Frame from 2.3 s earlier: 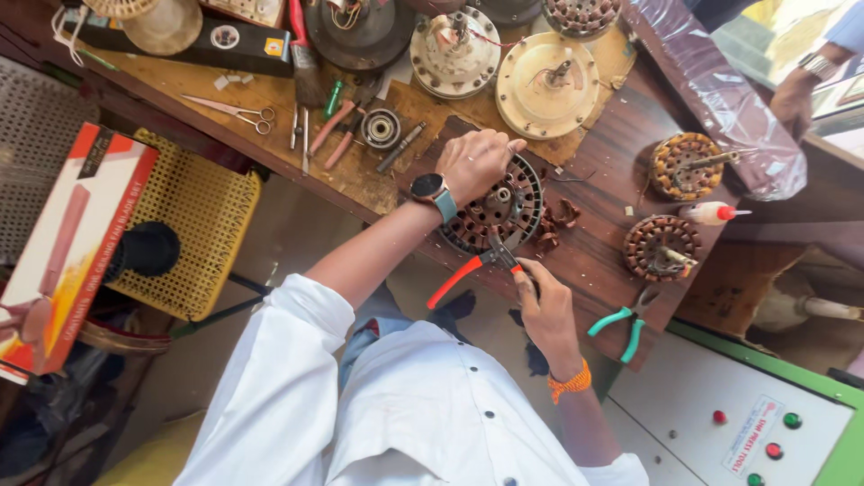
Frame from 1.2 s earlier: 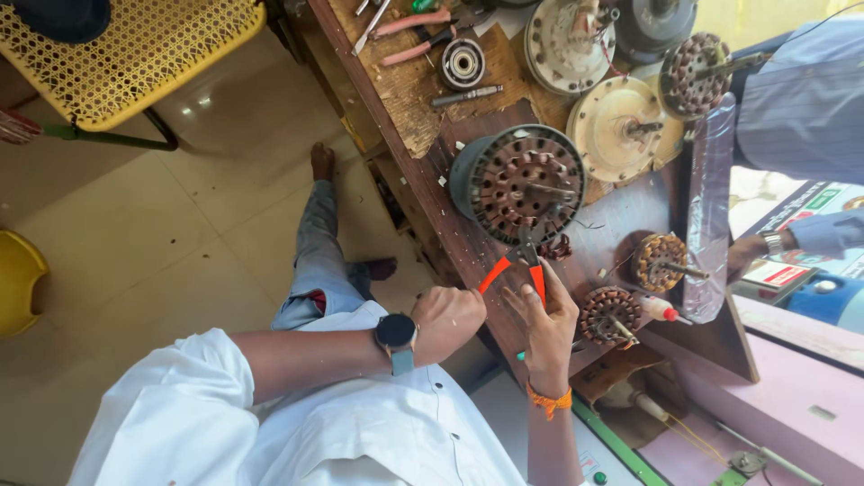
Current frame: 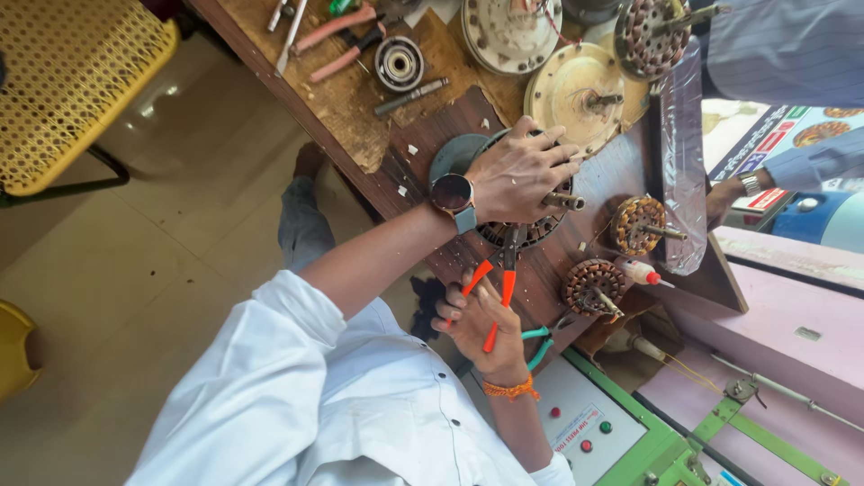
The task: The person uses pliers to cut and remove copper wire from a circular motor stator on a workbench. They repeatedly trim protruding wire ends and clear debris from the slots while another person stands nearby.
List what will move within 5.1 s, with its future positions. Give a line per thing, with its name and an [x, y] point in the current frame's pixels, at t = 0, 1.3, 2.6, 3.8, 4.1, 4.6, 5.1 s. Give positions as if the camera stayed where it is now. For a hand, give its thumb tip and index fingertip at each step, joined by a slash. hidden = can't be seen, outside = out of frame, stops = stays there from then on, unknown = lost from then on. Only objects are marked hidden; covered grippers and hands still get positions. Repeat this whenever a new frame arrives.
orange-handled cutting pliers: [501, 274] [524, 313] [526, 310] [469, 241] [477, 230] [466, 244] [472, 250]
copper-wound stator in round dark housing: [524, 193] [526, 190] [533, 198] [533, 198] [502, 171] [502, 193] [488, 187]
left hand: [562, 211]/[572, 166] [505, 231]/[507, 210] [453, 177]/[449, 166] [508, 174]/[495, 165] [562, 135]/[543, 124] [551, 158]/[528, 150] [548, 156]/[529, 146]
right hand: [486, 295]/[471, 282] [518, 322]/[502, 306] [521, 320]/[514, 308] [488, 272]/[483, 246] [498, 260]/[494, 234] [479, 265]/[495, 256] [484, 272]/[499, 243]

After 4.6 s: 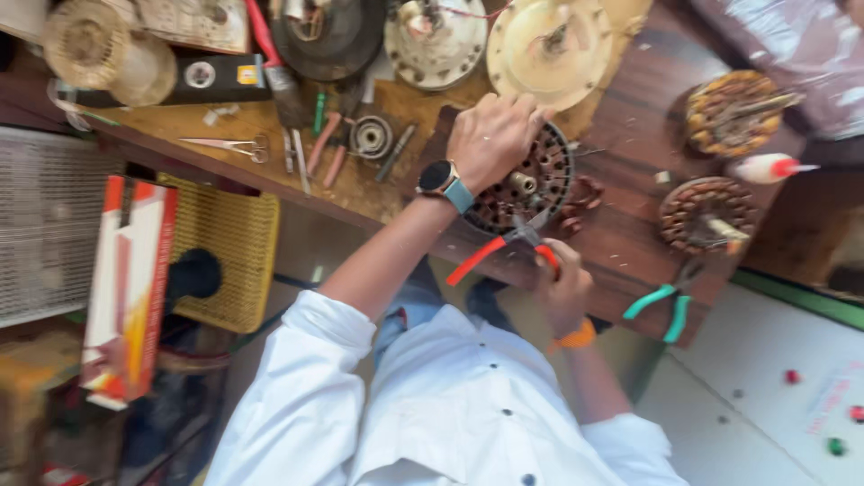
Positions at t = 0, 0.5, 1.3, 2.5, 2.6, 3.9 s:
orange-handled cutting pliers: [516, 240] [511, 247] [548, 232] [548, 245] [558, 242] [477, 244]
copper-wound stator in round dark housing: [517, 180] [504, 180] [519, 161] [517, 177] [515, 177] [497, 190]
left hand: [546, 119]/[525, 124] [541, 120]/[524, 120] [515, 309]/[519, 307] [548, 185]/[542, 118] [548, 185]/[542, 118] [449, 17]/[420, 8]
right hand: [540, 253]/[551, 237] [533, 262]/[534, 228] [571, 248]/[561, 231] [528, 283]/[537, 280] [553, 265]/[544, 259] [471, 281]/[478, 217]

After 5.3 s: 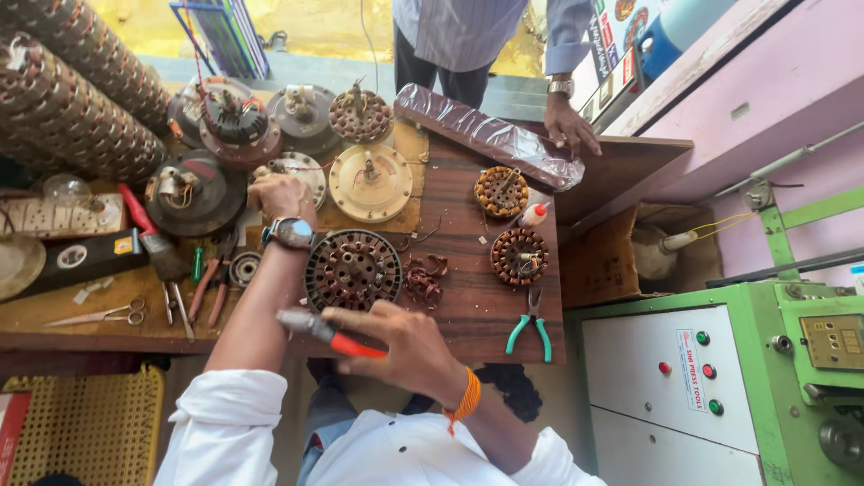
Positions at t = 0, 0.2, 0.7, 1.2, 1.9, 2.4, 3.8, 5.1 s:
orange-handled cutting pliers: [332, 337] [332, 330] [328, 359] [438, 294] [421, 288] [394, 316] [391, 322] [388, 292]
copper-wound stator in round dark housing: [354, 273] [354, 273] [354, 273] [354, 273] [354, 273] [355, 278] [367, 280] [325, 275]
left hand: [293, 186]/[277, 187] [292, 187]/[277, 186] [305, 188]/[288, 187] [345, 270]/[346, 254] [398, 299]/[410, 331] [316, 243]/[307, 242] [370, 223]/[365, 242] [374, 354]/[370, 363]
right hand: [341, 374]/[328, 310] [343, 370]/[331, 308] [350, 397]/[331, 338] [449, 293]/[421, 292] [444, 298]/[440, 277] [424, 324]/[418, 310] [421, 327]/[417, 308] [414, 307]/[406, 288]

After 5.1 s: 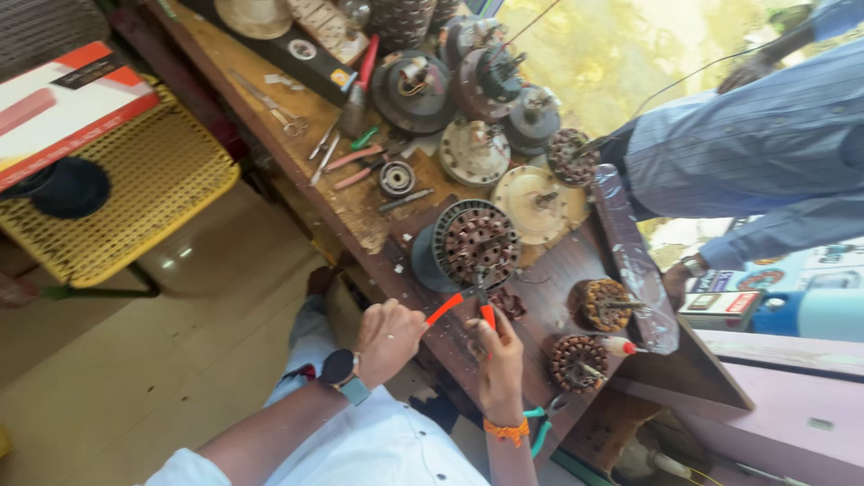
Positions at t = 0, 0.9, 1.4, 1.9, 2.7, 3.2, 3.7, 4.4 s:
orange-handled cutting pliers: [474, 297] [465, 309] [460, 322] [462, 340] [482, 336] [497, 321] [522, 335] [510, 356]
copper-wound stator in round dark housing: [477, 244] [477, 244] [469, 257] [468, 267] [465, 261] [479, 256] [469, 251] [460, 252]
left hand: [422, 330]/[412, 332] [428, 354]/[414, 348] [511, 269]/[515, 215] [507, 285]/[513, 270] [502, 279]/[507, 260] [471, 230]/[473, 216] [475, 281]/[478, 269] [459, 269]/[458, 265]
right hand: [481, 326]/[483, 306] [467, 330]/[431, 322] [452, 343]/[438, 339] [442, 359]/[446, 363] [474, 371]/[477, 340] [483, 341]/[514, 302] [519, 347]/[510, 333] [516, 373]/[496, 350]

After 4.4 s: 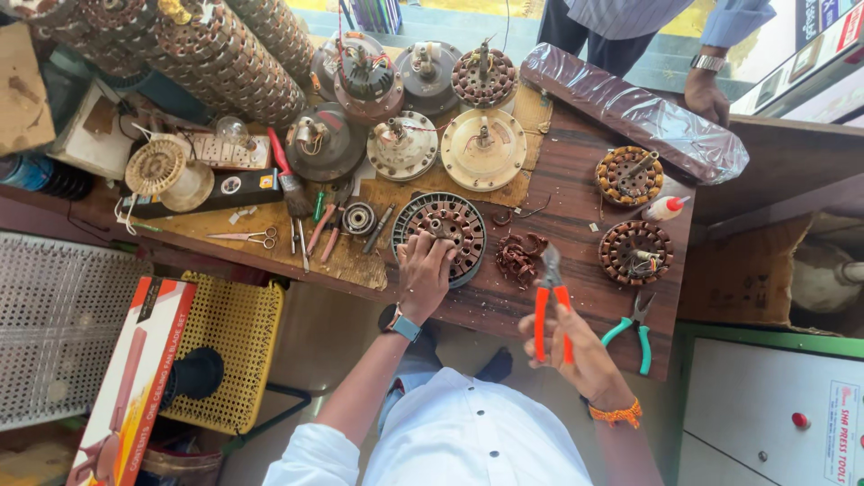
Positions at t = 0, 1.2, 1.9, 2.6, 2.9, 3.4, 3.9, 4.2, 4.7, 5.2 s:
orange-handled cutting pliers: [551, 293] [555, 265] [524, 284] [473, 302] [474, 298] [477, 299] [516, 296] [485, 321] [496, 320] [499, 281]
left hand: [452, 251]/[449, 248] [531, 291]/[551, 302] [497, 294]/[502, 296] [460, 254]/[455, 251] [457, 264]/[453, 263] [458, 264]/[451, 262] [420, 247]/[421, 250] [464, 280]/[468, 282] [391, 257]/[400, 267] [474, 291]/[469, 332]
right hand: [564, 305]/[538, 294] [556, 274]/[548, 274] [527, 324]/[513, 273] [483, 328]/[469, 306] [489, 313]/[465, 300] [479, 317]/[470, 303] [512, 306]/[507, 295] [486, 334]/[485, 318] [511, 328]/[503, 298] [523, 300]/[515, 271]

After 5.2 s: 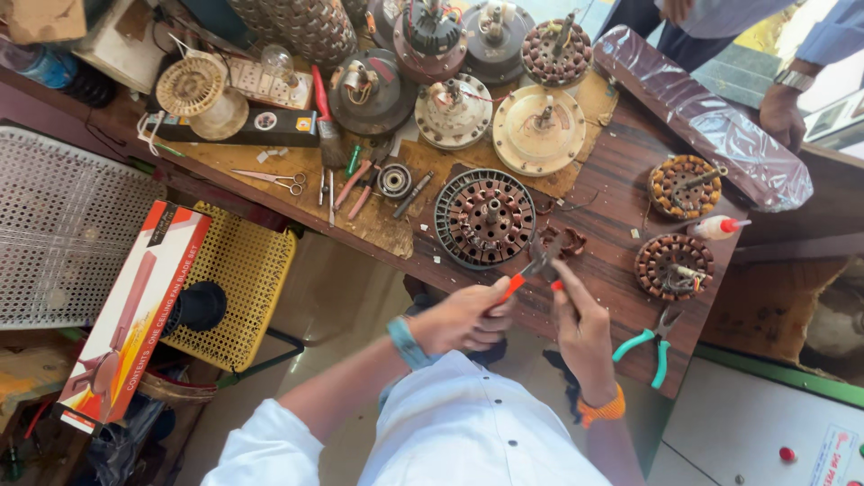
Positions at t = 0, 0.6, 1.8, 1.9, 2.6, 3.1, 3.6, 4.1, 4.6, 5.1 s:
orange-handled cutting pliers: [535, 271] [491, 275] [501, 268] [501, 266] [534, 270] [520, 284] [524, 283] [526, 290] [578, 288] [536, 259]
copper-wound stator in round dark housing: [485, 217] [487, 220] [482, 212] [480, 208] [480, 208] [480, 208] [501, 208] [486, 211] stops
left hand: [508, 277]/[494, 317] [522, 229]/[526, 194] [512, 216]/[499, 179] [477, 228]/[465, 214] [518, 334]/[521, 334] [487, 258]/[462, 211] [536, 216]/[528, 169] [504, 205]/[499, 156] [500, 212]/[490, 193] [510, 268]/[512, 307]
right hand: [556, 295]/[552, 264] [516, 295]/[509, 275] [532, 282]/[517, 262] [538, 281]/[520, 262] [550, 263]/[510, 293] [525, 304]/[502, 306] [506, 311]/[516, 311] [515, 304]/[511, 299] [592, 301]/[570, 286] [547, 268]/[540, 250]

